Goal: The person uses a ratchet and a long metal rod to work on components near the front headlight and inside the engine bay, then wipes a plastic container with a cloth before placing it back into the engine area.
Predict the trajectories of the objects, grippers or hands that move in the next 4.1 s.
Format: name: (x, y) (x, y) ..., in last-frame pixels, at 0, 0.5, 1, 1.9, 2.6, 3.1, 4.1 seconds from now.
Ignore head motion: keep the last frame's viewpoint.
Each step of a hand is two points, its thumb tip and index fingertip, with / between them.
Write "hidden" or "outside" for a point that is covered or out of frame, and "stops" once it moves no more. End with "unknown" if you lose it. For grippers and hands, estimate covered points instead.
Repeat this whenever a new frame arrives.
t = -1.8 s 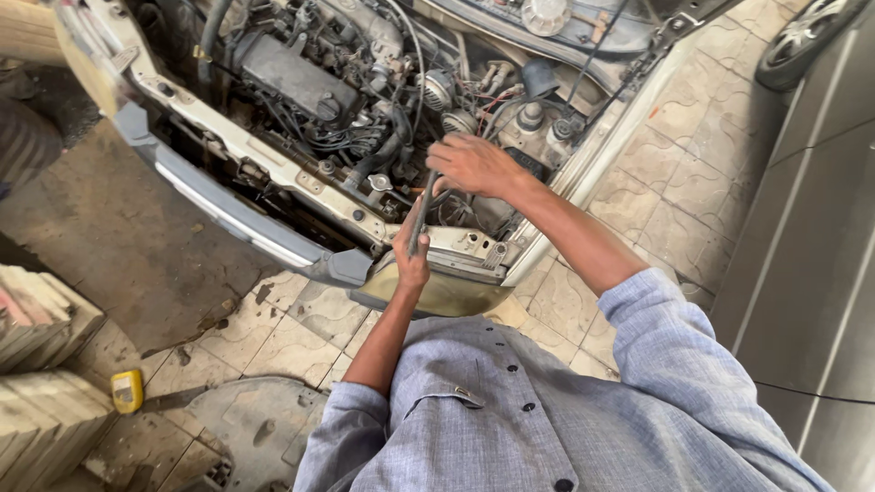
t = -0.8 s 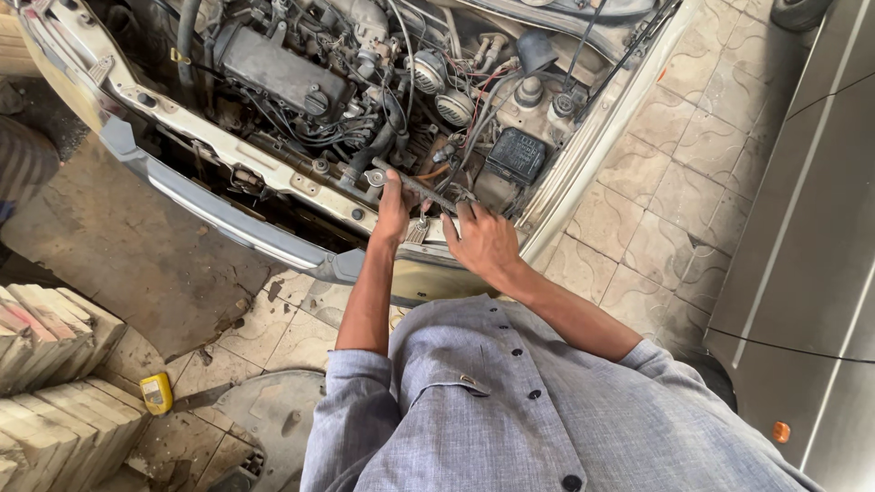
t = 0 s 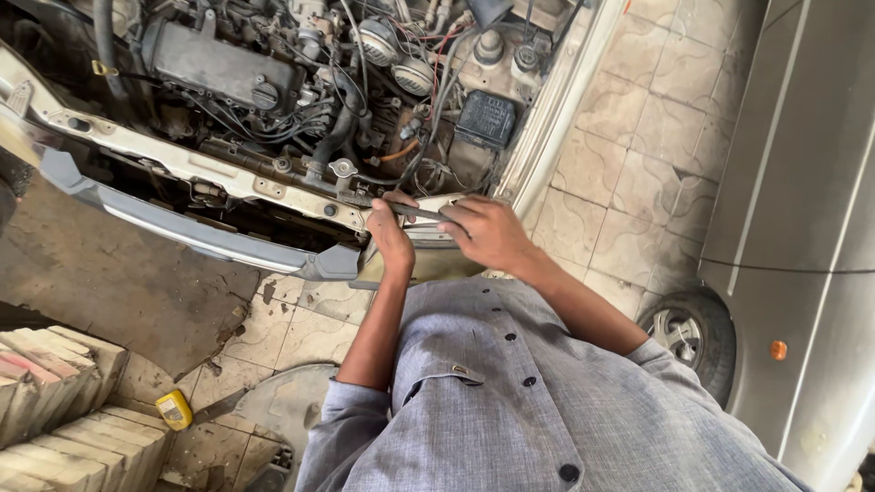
T-handle socket wrench: (412, 213) (430, 244) (437, 254) (450, 272) (392, 301) (351, 285) (375, 280)
small metal bolt: hidden (534, 188) hidden hidden (464, 200) (431, 235) (433, 240)
left hand: (374, 199)/(413, 207) (473, 218)/(456, 239) (452, 238)/(461, 266) (455, 246)/(467, 274) (397, 280)/(410, 304) (365, 267)/(368, 291) (388, 263)/(390, 285)
right hand: (438, 227)/(443, 216) (525, 197)/(526, 188) (651, 35)/(647, 22) (619, 19)/(625, 12) (461, 201)/(456, 191) (428, 244)/(426, 230) (442, 235)/(429, 234)

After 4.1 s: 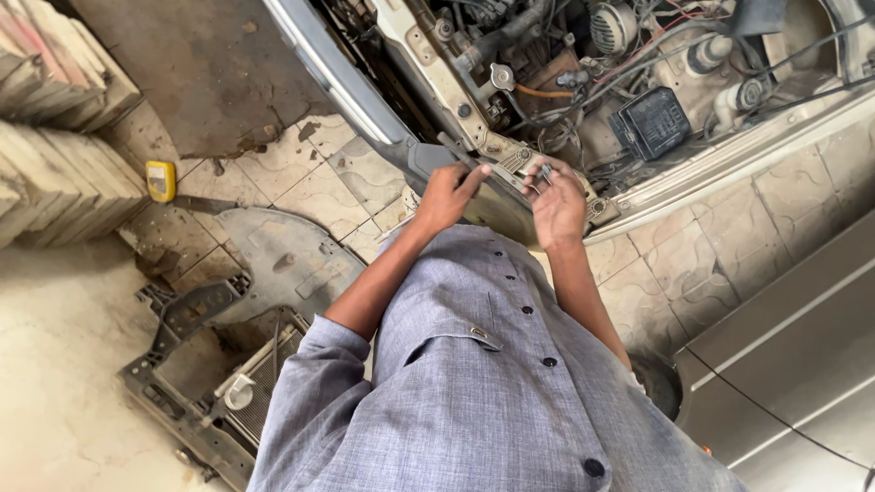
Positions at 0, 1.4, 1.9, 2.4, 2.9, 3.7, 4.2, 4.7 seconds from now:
T-handle socket wrench: (462, 175) (455, 140) (398, 116) (269, 100) (148, 39) (124, 8) outside outside
small metal bolt: (543, 174) hidden hidden (320, 96) (219, 41) (231, 85) (298, 85) (368, 85)
left hand: (487, 167)/(470, 189) (369, 25)/(375, 33) (388, 146)/(399, 138) (277, 99)/(277, 95) (152, 38)/(159, 42) (125, 6)/(135, 8) outside (253, 7)/(244, 18)
right hand: (555, 174)/(543, 165) (440, 154)/(464, 180) (382, 138)/(408, 154) (309, 90)/(314, 107) (222, 41)/(211, 29) (241, 69)/(236, 71) (306, 92)/(303, 75) (368, 91)/(372, 78)

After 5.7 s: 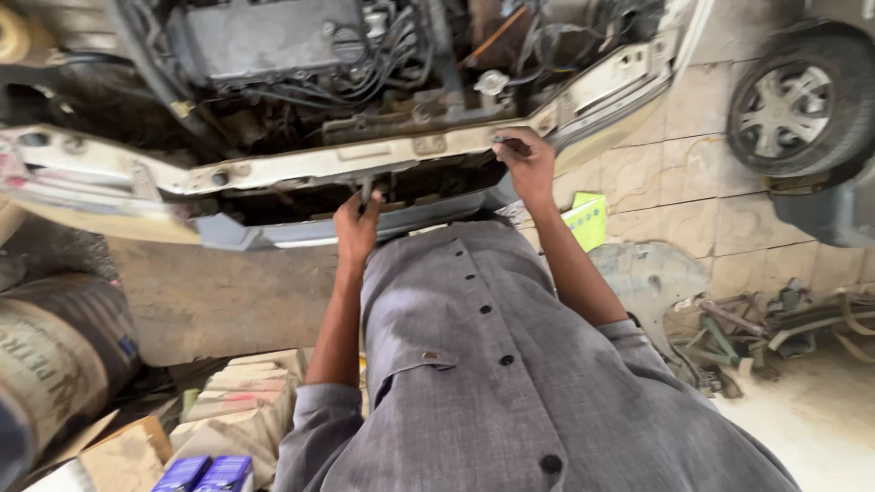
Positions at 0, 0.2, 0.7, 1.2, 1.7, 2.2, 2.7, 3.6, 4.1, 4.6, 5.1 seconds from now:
T-handle socket wrench: (366, 189) (394, 179) (428, 161) (432, 159) (434, 162) stops
small metal bolt: (503, 142) (527, 120) (515, 158) (519, 154) (531, 120) hidden hidden hidden (547, 109) (555, 114) (553, 103)
left hand: (378, 192)/(376, 204) (404, 184)/(402, 192) (438, 163)/(436, 172) (443, 164)/(440, 174) (444, 166)/(439, 178) stops
right hand: (495, 147)/(499, 135) (519, 126)/(520, 113) (507, 170)/(509, 159) (509, 164)/(508, 153) (526, 119)/(526, 108) (526, 113)/(530, 107) (532, 110)/(531, 104) (542, 114)/(538, 108) (546, 109)/(547, 104) (556, 117)/(556, 97) (547, 108)/(550, 94)

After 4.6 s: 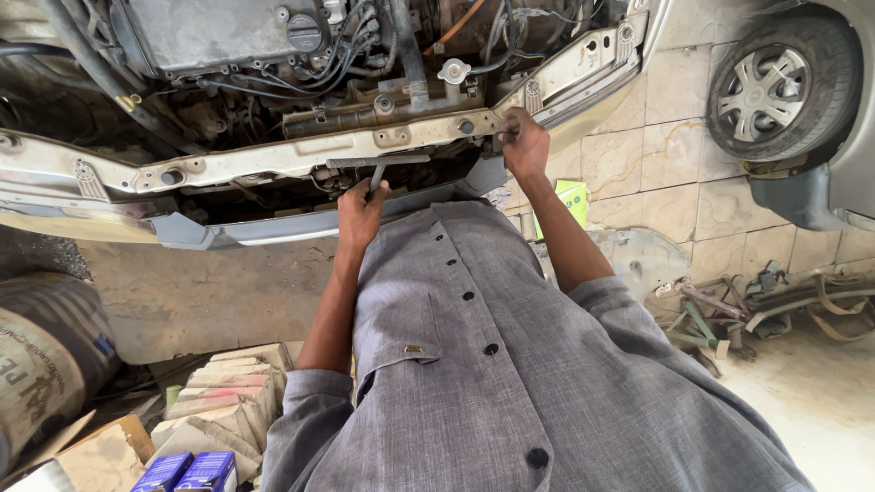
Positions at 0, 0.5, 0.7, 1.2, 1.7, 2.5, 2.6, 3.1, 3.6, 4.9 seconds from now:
T-handle socket wrench: (376, 176) (376, 176) (377, 180) (386, 186) (394, 195) (416, 172) (426, 169) (449, 183) (450, 148) (447, 100)
small metal bolt: (505, 133) (501, 122) (497, 122) (480, 130) (492, 157) (484, 134) (496, 144) hidden hidden hidden
left hand: (384, 181)/(381, 191) (385, 182)/(382, 190) (386, 183)/(384, 191) (394, 192)/(386, 201) (398, 202)/(394, 207) (418, 190)/(412, 187) (428, 183)/(419, 178) (479, 185)/(466, 174) (369, 9)/outside unknown
right hand: (506, 136)/(506, 116) (496, 127)/(498, 114) (493, 127)/(493, 118) (476, 136)/(471, 122) (485, 168)/(484, 154) (471, 143)/(472, 132) (474, 165)/(470, 133) (465, 177)/(488, 161) (488, 134)/(514, 144) (498, 104)/(520, 122)

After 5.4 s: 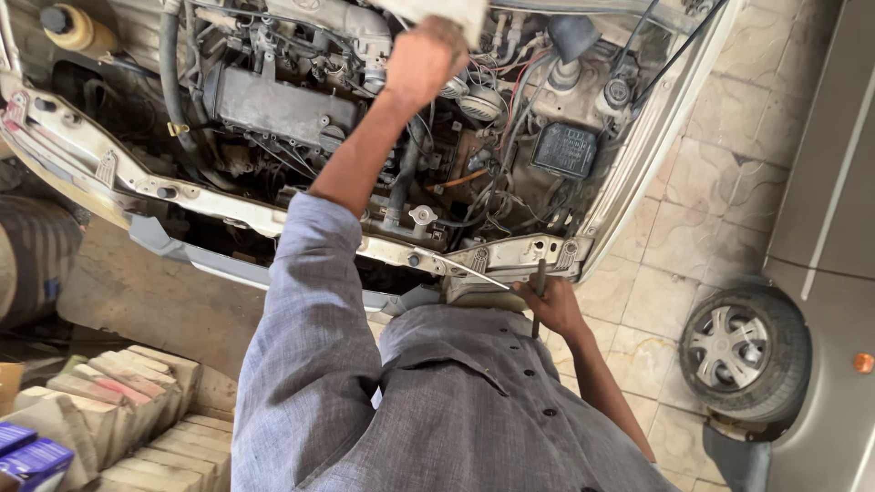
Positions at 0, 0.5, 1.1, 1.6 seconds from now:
off-white plastic coolant reservoir: (440, 14) (457, 14) (480, 10) (531, 93)
left hand: (460, 39)/(450, 41) (437, 0)/outside outside (504, 129)/(492, 72)

